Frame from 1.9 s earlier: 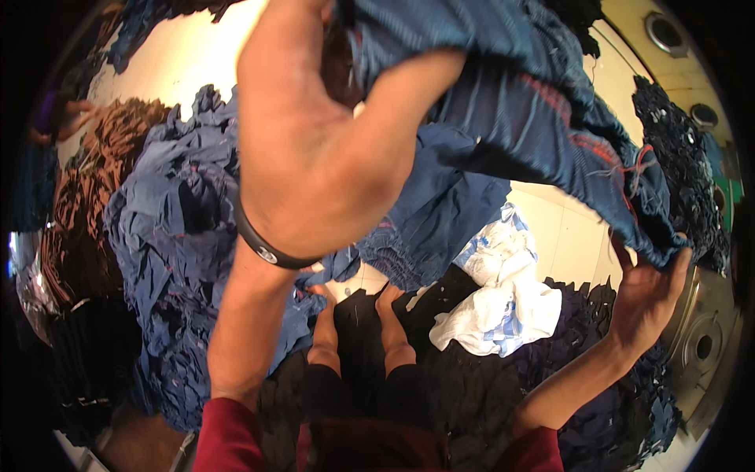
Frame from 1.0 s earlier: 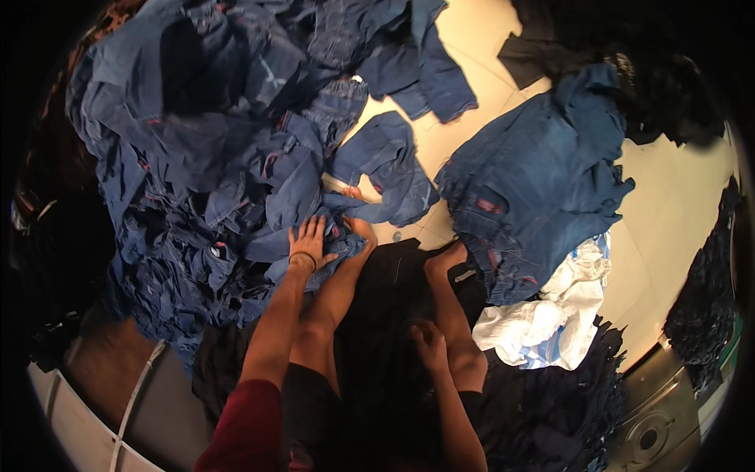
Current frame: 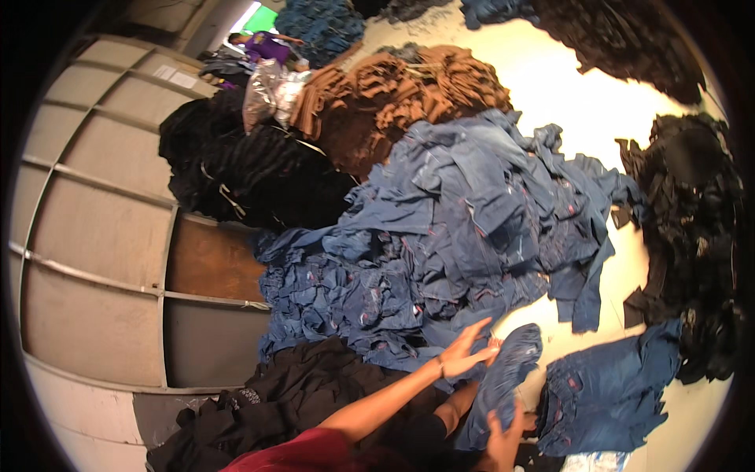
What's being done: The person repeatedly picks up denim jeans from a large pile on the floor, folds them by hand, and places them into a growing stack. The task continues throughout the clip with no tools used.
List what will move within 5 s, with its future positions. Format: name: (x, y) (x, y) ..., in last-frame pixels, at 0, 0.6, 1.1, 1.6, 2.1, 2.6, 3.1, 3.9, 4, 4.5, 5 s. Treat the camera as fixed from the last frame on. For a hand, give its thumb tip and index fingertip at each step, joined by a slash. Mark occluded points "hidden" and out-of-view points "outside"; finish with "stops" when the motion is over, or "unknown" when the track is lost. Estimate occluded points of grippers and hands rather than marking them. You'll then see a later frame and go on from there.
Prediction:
blue denim jeans: (501, 383) (602, 437) (658, 435) (612, 396) (612, 396) (612, 396) (612, 396) hidden hidden hidden hidden
blue denim jeans: hidden hidden hidden (439, 360) (438, 366) (506, 388) (521, 462) (628, 452) (613, 423) (618, 397) (618, 397)
left hand: (492, 355)/(486, 319) (631, 389)/(635, 375) (658, 424)/(670, 413) (433, 395)/(432, 373) (464, 374)/(464, 368) (465, 406)/(459, 388) (534, 426)/(546, 416) (639, 404)/(653, 409) (595, 400)/(613, 394) (404, 426)/(402, 417) (404, 326)/(408, 312)
right hand: (493, 413)/(513, 399) outside outside (485, 456)/(491, 450) (496, 440)/(497, 442) (519, 434)/(537, 422) outside outside outside/(571, 468) outside/(487, 471) (466, 420)/(472, 418)

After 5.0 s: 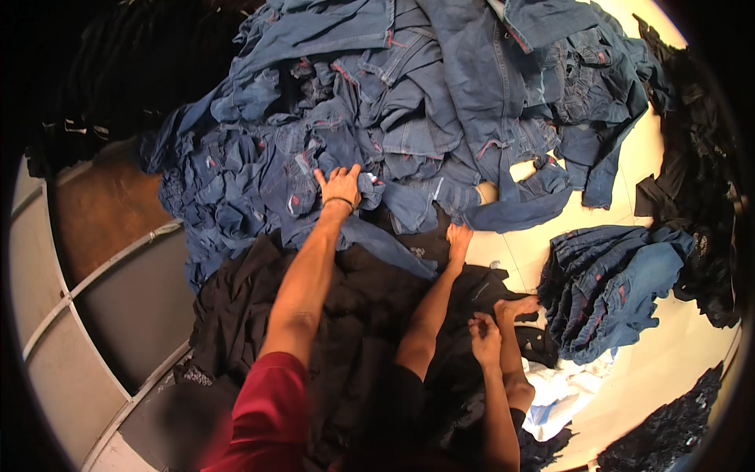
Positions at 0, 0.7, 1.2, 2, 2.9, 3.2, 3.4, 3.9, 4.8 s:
blue denim jeans: (342, 195) (435, 318) (461, 338) (608, 374) (625, 289) stops
blue denim jeans: hidden hidden hidden hidden hidden (349, 191) (349, 191) (354, 198) (461, 365)
left hand: (356, 195)/(357, 173) (472, 340)/(461, 279) (495, 446)/(505, 413) unknown
right hand: (470, 321)/(475, 315) (476, 404)/(494, 367) (504, 441)/(542, 411) outside (504, 367)/(506, 365) (484, 365)/(492, 362) (496, 370)/(506, 367) (517, 376)/(517, 369) (471, 440)/(523, 396)

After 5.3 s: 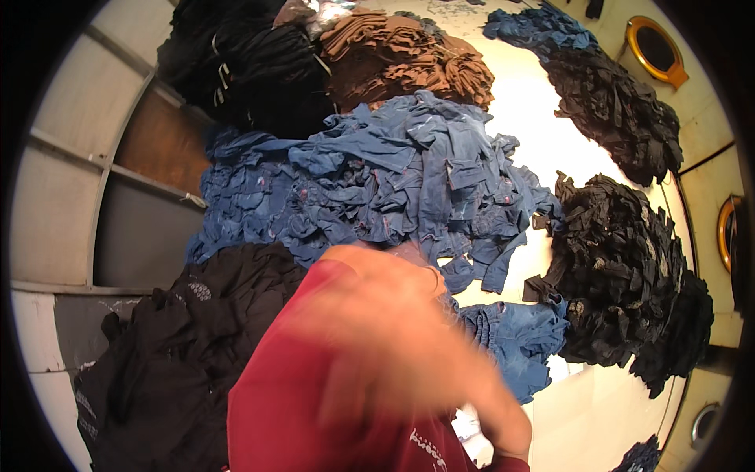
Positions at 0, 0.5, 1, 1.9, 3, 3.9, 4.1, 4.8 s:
blue denim jeans: (418, 277) (431, 271) (449, 306) (604, 401) (527, 351) stops
blue denim jeans: hidden hidden hidden hidden (466, 158) (480, 344) (496, 304) (444, 304)
left hand: (448, 312)/(453, 301) (456, 273)/(450, 256) (400, 297)/(414, 279) (633, 356)/(642, 366) (476, 185)/(477, 182) (496, 345)/(505, 339) (420, 297)/(414, 292) (422, 272)/(420, 269)
right hand: (312, 355)/(298, 325) (443, 282)/(459, 264) (446, 382)/(456, 364) (598, 465)/(608, 459) (445, 361)/(444, 364) (506, 314)/(506, 307) (536, 297)/(535, 291) (423, 341)/(420, 338)

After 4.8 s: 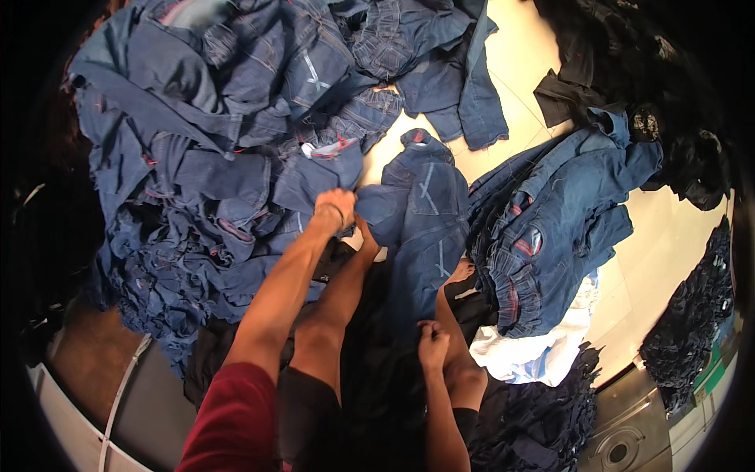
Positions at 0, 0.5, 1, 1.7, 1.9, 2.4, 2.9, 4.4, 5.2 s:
blue denim jeans: (425, 236) outside outside hidden hidden hidden hidden hidden hidden
blue denim jeans: (324, 183) (260, 380) (310, 384) (376, 385) (340, 357) (360, 394) (496, 413) (659, 367) (554, 226)
left hand: (354, 211)/(349, 202) (315, 428)/(334, 378) (376, 432)/(406, 378) (340, 446)/(338, 438) (324, 418)/(322, 415) outside/(364, 464) outside (475, 447)/(465, 408) (352, 345)/(335, 315)
right hand: (428, 327)/(422, 323) outside outside unknown

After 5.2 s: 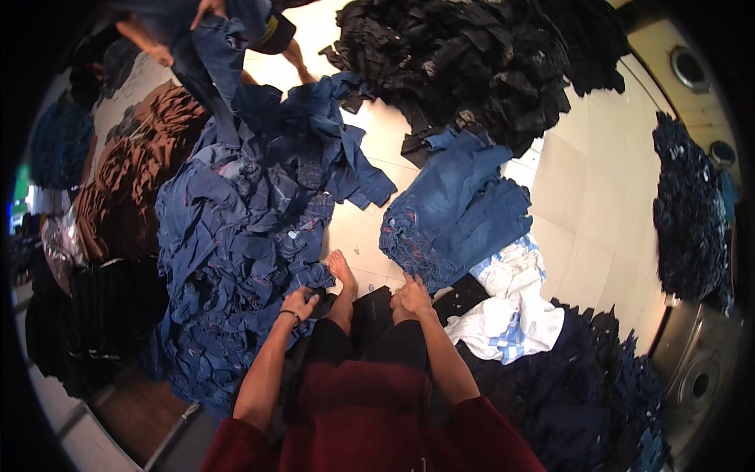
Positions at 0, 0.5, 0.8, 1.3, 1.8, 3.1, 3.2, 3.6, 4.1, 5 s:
blue denim jeans: hidden hidden hidden hidden (305, 235) (315, 232) (314, 231) (352, 301) (381, 325) (386, 324)
left hand: (319, 298)/(312, 291) (418, 237)/(415, 218) (404, 237)/(400, 214) (408, 245)/(386, 228) (300, 291)/(284, 297) (294, 242)/(288, 262) (295, 247)/(290, 258) (344, 326)/(329, 309) (372, 351)/(367, 341) (360, 326)/(355, 303)
right hand: (398, 292)/(404, 273) (424, 281)/(435, 261) (426, 269)/(443, 261) (425, 275)/(441, 264) (427, 312)/(438, 301) (398, 338)/(403, 336) (397, 335)/(401, 333) (366, 311)/(374, 304) (394, 349)/(400, 341) (418, 351)/(424, 338)

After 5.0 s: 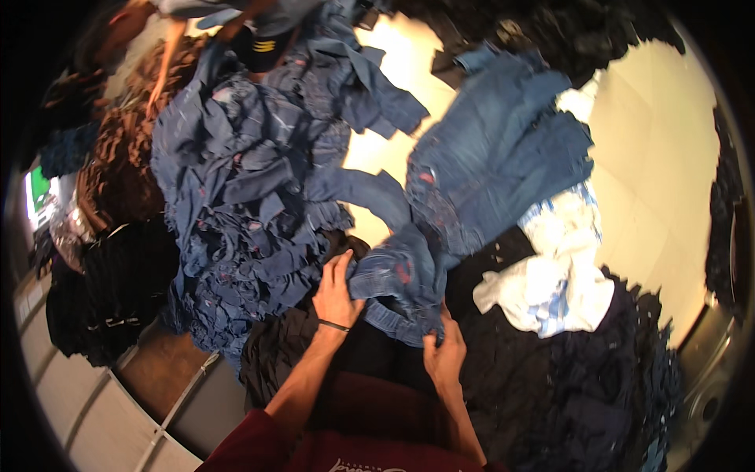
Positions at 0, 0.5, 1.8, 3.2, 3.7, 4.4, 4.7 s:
blue denim jeans: (401, 283) (379, 301) (498, 183) (498, 183) hidden hidden hidden
blue denim jeans: (360, 189) (360, 189) (373, 194) (557, 130) (458, 160) (427, 167) (427, 167)
blue denim jeans: hidden hidden hidden hidden (280, 278) (251, 281) (276, 265)
left hand: (360, 291)/(353, 262) (320, 336)/(310, 306) (412, 236)/(399, 236) (659, 360)/(713, 363) (421, 230)/(415, 209) (334, 271)/(339, 278) (411, 352)/(410, 354)
right hand: (432, 332)/(442, 314) (415, 359)/(437, 335) (445, 282)/(458, 273) unknown

